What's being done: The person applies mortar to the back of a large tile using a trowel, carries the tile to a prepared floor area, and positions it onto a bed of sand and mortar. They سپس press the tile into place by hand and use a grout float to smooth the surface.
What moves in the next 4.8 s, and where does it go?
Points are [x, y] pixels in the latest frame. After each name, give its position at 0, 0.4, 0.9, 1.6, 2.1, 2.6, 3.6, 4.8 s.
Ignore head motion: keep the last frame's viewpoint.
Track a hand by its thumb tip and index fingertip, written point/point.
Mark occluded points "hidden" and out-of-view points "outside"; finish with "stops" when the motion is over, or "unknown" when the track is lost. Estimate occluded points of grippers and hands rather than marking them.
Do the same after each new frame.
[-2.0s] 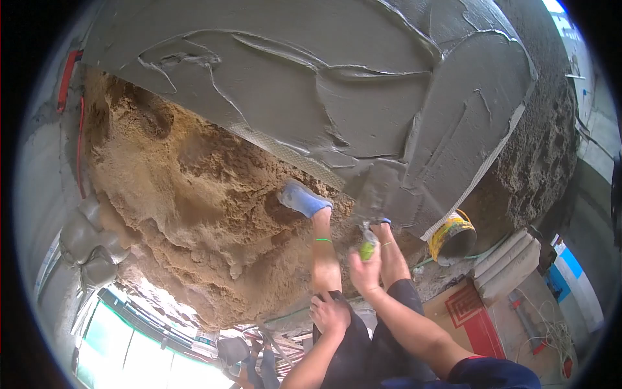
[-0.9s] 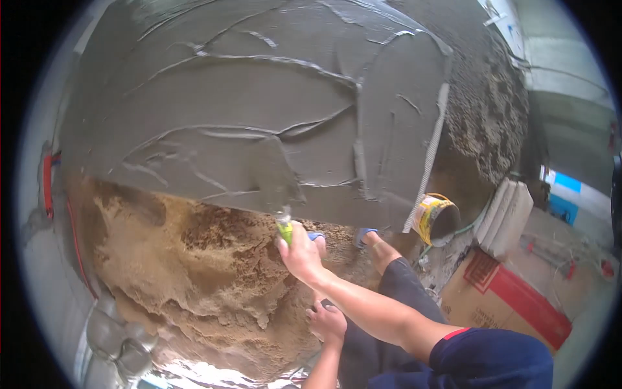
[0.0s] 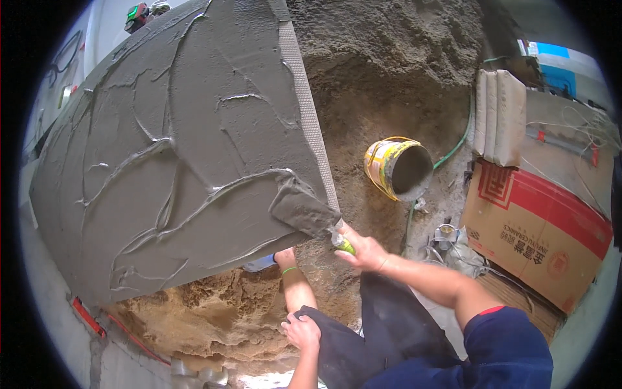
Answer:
trowel with green handle: [313, 218] [298, 157] [259, 15] [271, 134] [258, 2] [144, 218] [127, 278] [78, 251]
left hand: [302, 319]/[291, 317] [310, 317]/[300, 317] [318, 312]/[308, 315] [320, 310]/[309, 311] [321, 314]/[309, 314] [311, 316]/[303, 317] [299, 323]/[290, 320] [287, 324]/[278, 324]
right hand: [341, 252]/[342, 235] [350, 163]/[344, 146] [296, 21]/[302, 14] [322, 113]/[314, 103] [287, 19]/[296, 21] [172, 239]/[180, 220] [142, 298]/[149, 290] [84, 253]/[89, 245]

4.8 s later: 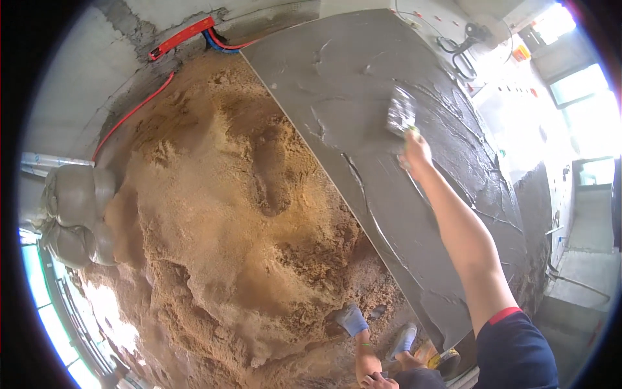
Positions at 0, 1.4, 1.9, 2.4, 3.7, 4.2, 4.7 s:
trowel with green handle: [403, 117] [460, 257] [500, 287] [441, 348] [440, 386] [470, 377] hidden
left hand: [384, 378]/[370, 372] [373, 384]/[364, 378] [376, 387]/[367, 381] [379, 386]/[370, 380] outside outside outside
right hand: [409, 133]/[406, 140] [446, 282]/[450, 282] [493, 308]/[494, 305] [442, 372]/[445, 365] outside [483, 372]/[480, 371] [458, 379]/[459, 376]

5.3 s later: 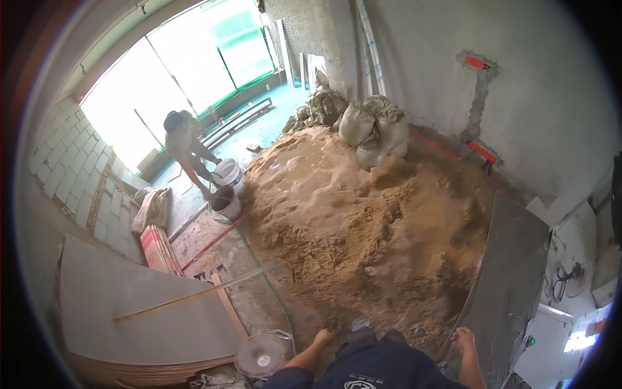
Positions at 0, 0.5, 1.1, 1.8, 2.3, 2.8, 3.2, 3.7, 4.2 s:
left hand: [334, 339]/[331, 338] [369, 340]/[365, 341] [361, 348]/[358, 349] [345, 348]/[344, 348] [362, 301]/[360, 306] [357, 281]/[357, 281] [442, 141]/[439, 144] [468, 161]/[469, 163] [485, 135]/[483, 136]
right hand: [458, 330]/[456, 331] [450, 387]/[450, 388] [447, 387]/[448, 388] [450, 373]/[448, 375] [458, 358]/[456, 361] [461, 323]/[457, 328] [512, 274]/[511, 278] [540, 240]/[538, 242] [533, 227]/[530, 229]

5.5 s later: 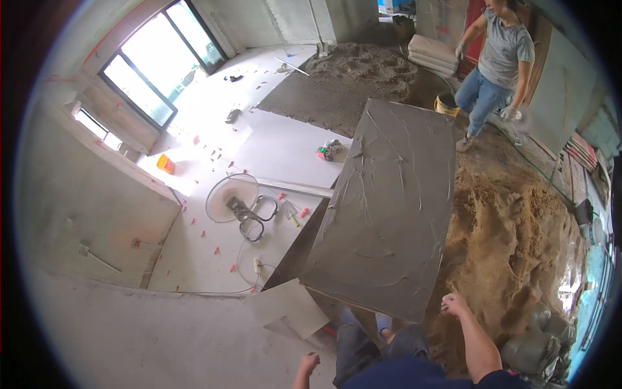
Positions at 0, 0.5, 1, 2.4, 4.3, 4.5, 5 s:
large rectangular tile with mortar-coated back: [389, 206] [389, 206] [389, 206] [432, 226] [448, 198] [446, 228] [449, 249]
left hand: [318, 354]/[319, 356] [302, 292]/[299, 298] [296, 272]/[295, 281] [343, 277]/[339, 286] [360, 290]/[367, 297] [352, 299]/[351, 299] [358, 320]/[356, 315]
right hand: [442, 299]/[440, 302] [433, 331]/[430, 340] [436, 316]/[428, 327] [474, 324]/[468, 335] [490, 349]/[494, 358] [476, 351]/[483, 356] [425, 314]/[429, 316]

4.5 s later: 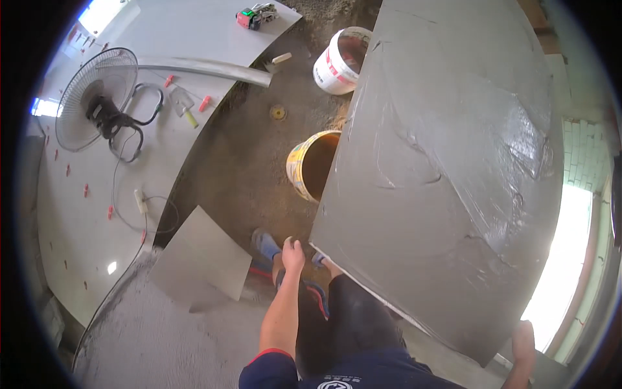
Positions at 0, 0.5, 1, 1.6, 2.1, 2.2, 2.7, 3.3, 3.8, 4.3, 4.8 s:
large rectangular tile with mortar-coated back: [452, 170] [451, 198] [460, 119] [469, 95] [468, 105] [467, 114] [442, 140] [441, 139] [443, 144] [444, 147] [447, 133]
left hand: [298, 242]/[292, 238] [316, 273]/[309, 265] [383, 318]/[373, 314] [390, 323]/[388, 326] [401, 338]/[403, 340] [404, 341]/[405, 344] [411, 327]/[397, 330] [411, 324]/[394, 321] [406, 324]/[394, 321] [408, 325]/[394, 320] [394, 321]/[388, 318]
right hand: [516, 329]/[516, 330] [505, 314]/[500, 312] [495, 326]/[486, 321] [496, 332]/[480, 316] [493, 329]/[481, 311] [501, 337]/[486, 318] [509, 324]/[495, 315] [512, 329]/[497, 318] [511, 330]/[495, 315] [513, 333]/[495, 319] [507, 335]/[487, 318]

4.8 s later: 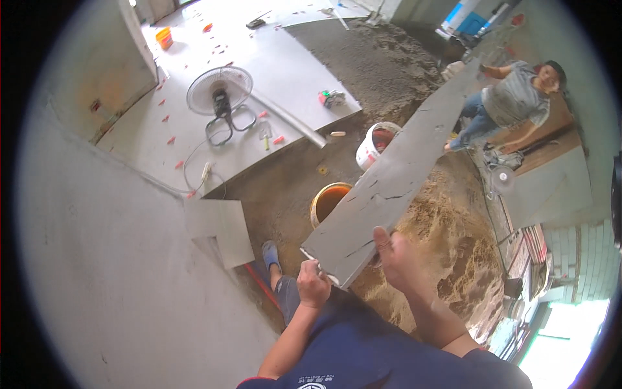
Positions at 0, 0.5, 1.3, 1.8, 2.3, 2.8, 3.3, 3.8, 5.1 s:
large rectangular tile with mortar-coated back: [403, 175] [422, 144] [416, 137] [408, 134] [360, 135] [340, 136] [333, 129] [355, 133] [396, 99]
left hand: [322, 272]/[318, 263] [317, 266]/[314, 263] [297, 253]/[294, 259] [291, 250]/[288, 256] [275, 241]/[281, 248] [237, 230]/[239, 225] [223, 172]/[231, 181] [265, 163]/[269, 177] [322, 102]/[319, 110]
right hand: [378, 229]/[381, 252] [360, 229]/[362, 241] [345, 209]/[339, 223] [332, 209]/[326, 218] [311, 236]/[301, 242] [298, 245]/[285, 247] [286, 261]/[281, 254] [332, 256]/[315, 253] [345, 189]/[339, 175]

